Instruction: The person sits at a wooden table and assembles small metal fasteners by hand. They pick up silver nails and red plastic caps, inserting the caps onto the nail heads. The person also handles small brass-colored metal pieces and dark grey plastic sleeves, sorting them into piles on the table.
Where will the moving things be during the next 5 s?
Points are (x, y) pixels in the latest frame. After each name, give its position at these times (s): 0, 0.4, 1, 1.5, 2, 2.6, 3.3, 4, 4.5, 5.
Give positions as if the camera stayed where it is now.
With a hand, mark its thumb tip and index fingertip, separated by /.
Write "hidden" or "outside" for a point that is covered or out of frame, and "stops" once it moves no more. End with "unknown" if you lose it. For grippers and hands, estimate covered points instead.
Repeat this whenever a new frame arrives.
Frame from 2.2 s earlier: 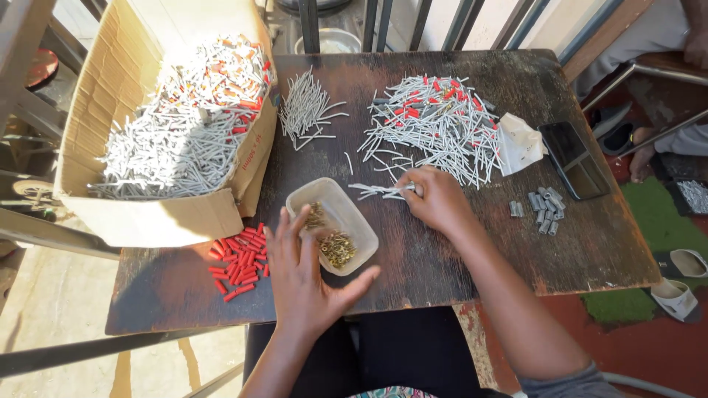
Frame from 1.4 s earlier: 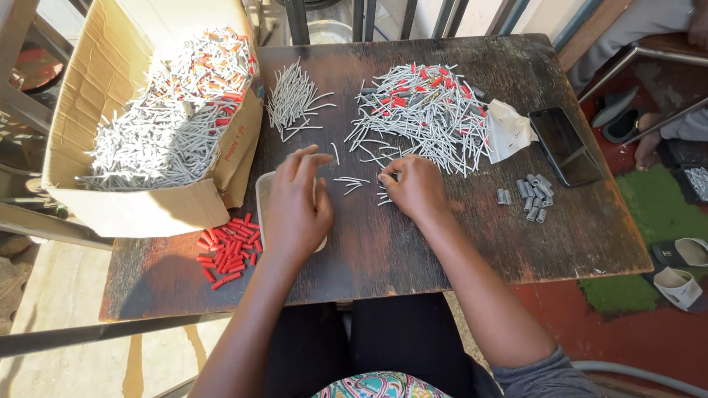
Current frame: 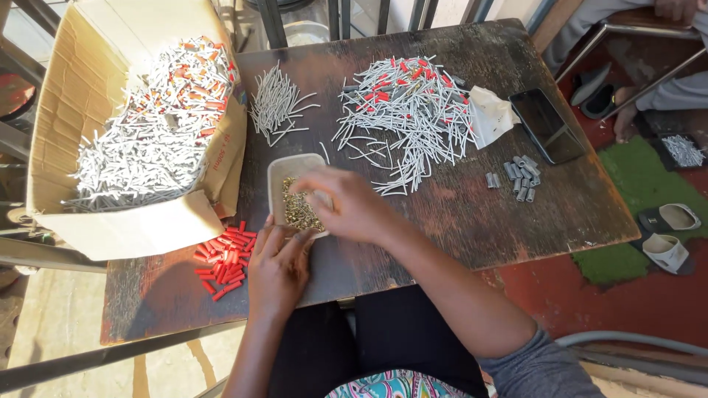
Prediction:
clear plastic tub of brass pieces: (299, 196) (279, 185) stops
small bunch of silver-grey nails: hidden hidden (390, 169) (395, 173) (393, 188) (397, 193) stops
left hand: (310, 237)/(314, 231) (353, 238)/(360, 225) (373, 173)/(363, 144) (395, 182)/(390, 153) (384, 164)/(383, 138) (370, 179)/(366, 153) (357, 167)/(365, 154) (346, 148)/(351, 143) (351, 153)/(347, 147) (349, 147)/(353, 136)
right hand: (312, 198)/(293, 193) (397, 187)/(393, 168) (415, 165)/(408, 147) (410, 164)/(398, 155) (402, 168)/(389, 166) (412, 144)/(409, 137) (409, 172)/(404, 169) (430, 151)/(431, 152) (420, 147)/(417, 142) (416, 133)/(414, 126)

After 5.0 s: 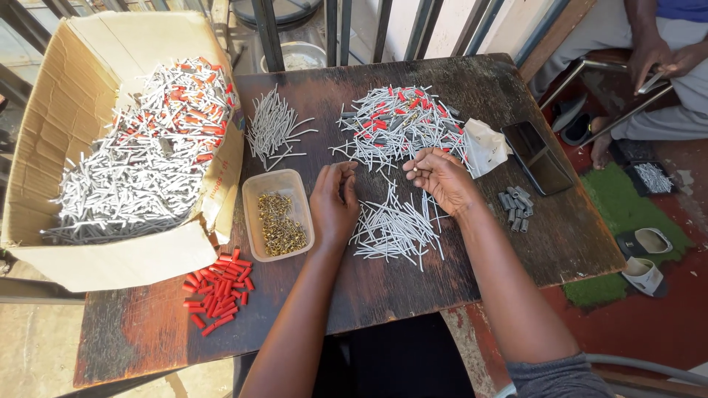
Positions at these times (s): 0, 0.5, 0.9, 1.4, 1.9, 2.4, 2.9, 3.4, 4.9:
left hand: (351, 177)/(356, 168) (344, 180)/(356, 170) (350, 181)/(365, 179) (384, 197)/(385, 182) (376, 203)/(381, 200) (358, 195)/(364, 177) (355, 193)/(359, 176) (354, 194)/(358, 177) (217, 201)/(248, 174)
right hand: (417, 165)/(415, 158) (400, 182)/(393, 173) (400, 170)/(400, 160) (415, 183)/(413, 180) (391, 184)/(387, 176) (399, 187)/(397, 182) (399, 167)/(396, 158) (393, 171)/(394, 172) (273, 218)/(283, 217)

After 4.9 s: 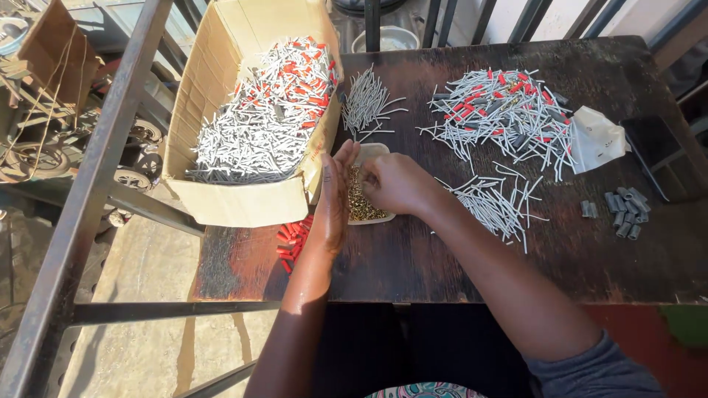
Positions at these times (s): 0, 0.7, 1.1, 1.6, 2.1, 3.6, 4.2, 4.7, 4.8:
small bunch of silver-grey nails: (491, 207) (478, 209) (473, 218) (479, 223) (467, 232) (484, 230) stops
left hand: (327, 159)/(350, 141) (443, 257)/(451, 236) (480, 267)/(468, 213) (491, 257)/(479, 183) (485, 264)/(454, 187) (484, 259)/(460, 196) (483, 260)/(465, 197) (472, 255)/(461, 188) (477, 251)/(462, 189)
right hand: (364, 186)/(372, 187) (482, 245)/(491, 212) (526, 208)/(532, 181) (485, 201)/(468, 195) (461, 213)/(449, 209) (487, 187)/(472, 170) (506, 218)/(495, 193) (463, 230)/(461, 196) (474, 225)/(465, 193)

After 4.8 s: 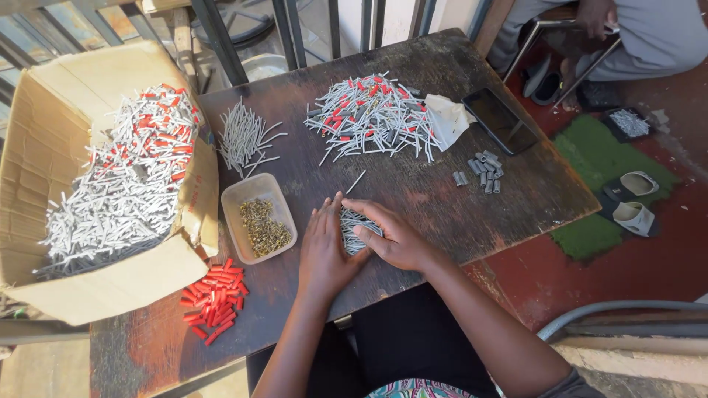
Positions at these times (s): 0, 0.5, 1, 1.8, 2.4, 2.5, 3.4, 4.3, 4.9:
clear plastic tub of brass pieces: (259, 218) (259, 218) (256, 218) (434, 164) stops
small bunch of silver-grey nails: (356, 229) (344, 231) (330, 225) (330, 225) (297, 215) (281, 197) (245, 170) (249, 173) (251, 174)
left hand: (373, 246)/(341, 194) (377, 250)/(347, 206) (381, 278)/(352, 232) (356, 282)/(288, 248) (331, 226)/(270, 186) (316, 206)/(254, 179) (239, 175)/(209, 166) (252, 173)/(221, 164) (359, 166)/(338, 144)
right hand: (357, 225)/(343, 198) (414, 131)/(415, 98) (282, 210)/(274, 191) (382, 195)/(359, 179) (282, 190)/(270, 183) (291, 170)/(276, 159) (242, 193)/(235, 128) (228, 151)/(227, 123) (385, 116)/(383, 98)

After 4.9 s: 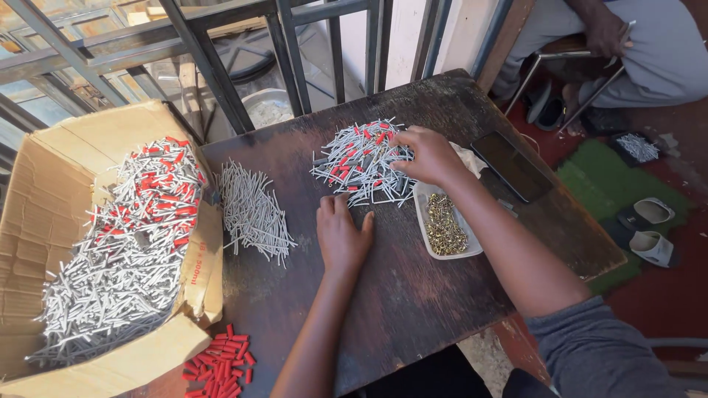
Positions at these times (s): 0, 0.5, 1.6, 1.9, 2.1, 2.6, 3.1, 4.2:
handful of red plastic caps: hidden hidden hidden hidden hidden (380, 121) (424, 114) (412, 134)
left hand: (370, 219)/(349, 196) (361, 217)/(357, 217) (367, 159)/(367, 157) (365, 163)/(365, 161) (366, 158)/(366, 156) (335, 120)/(338, 120) (371, 132)/(368, 132) (358, 141)/(363, 132)
right hand: (396, 166)/(394, 148) (417, 149)/(411, 145) (384, 131)/(380, 122) (392, 133)/(389, 129) (398, 124)/(394, 121) (365, 135)/(363, 128) (423, 103)/(416, 103) (404, 146)/(401, 139)

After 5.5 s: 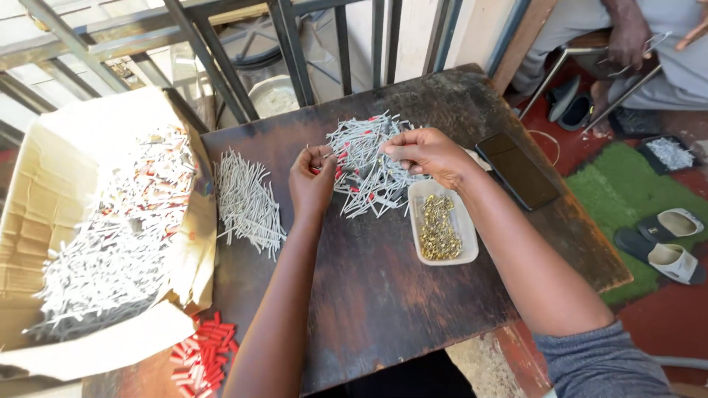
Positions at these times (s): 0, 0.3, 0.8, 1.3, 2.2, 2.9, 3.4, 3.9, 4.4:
pile of red plastic caps: (204, 354) (204, 354) (204, 354) (204, 354) (204, 354) (231, 338) (237, 347) (252, 325) (248, 333)
handful of red plastic caps: hidden (381, 226) (418, 314) (415, 215) (262, 311) hidden hidden hidden hidden
few red plastic caps: (316, 169) hidden hidden hidden outside hidden hidden hidden hidden
left hand: (333, 160)/(330, 153) (351, 197)/(349, 184) (364, 201)/(355, 200) (352, 205)/(346, 193) outside (233, 352)/(173, 340) (235, 353)/(185, 348) (257, 335)/(231, 308) (282, 350)/(217, 318)
right hand: (386, 153)/(384, 148) (351, 226)/(347, 226) (393, 314)/(381, 307) (385, 219)/(381, 206) (253, 322)/(243, 302) (215, 354)/(178, 324) (229, 355)/(194, 324) (256, 322)/(237, 294) (330, 238)/(333, 213)

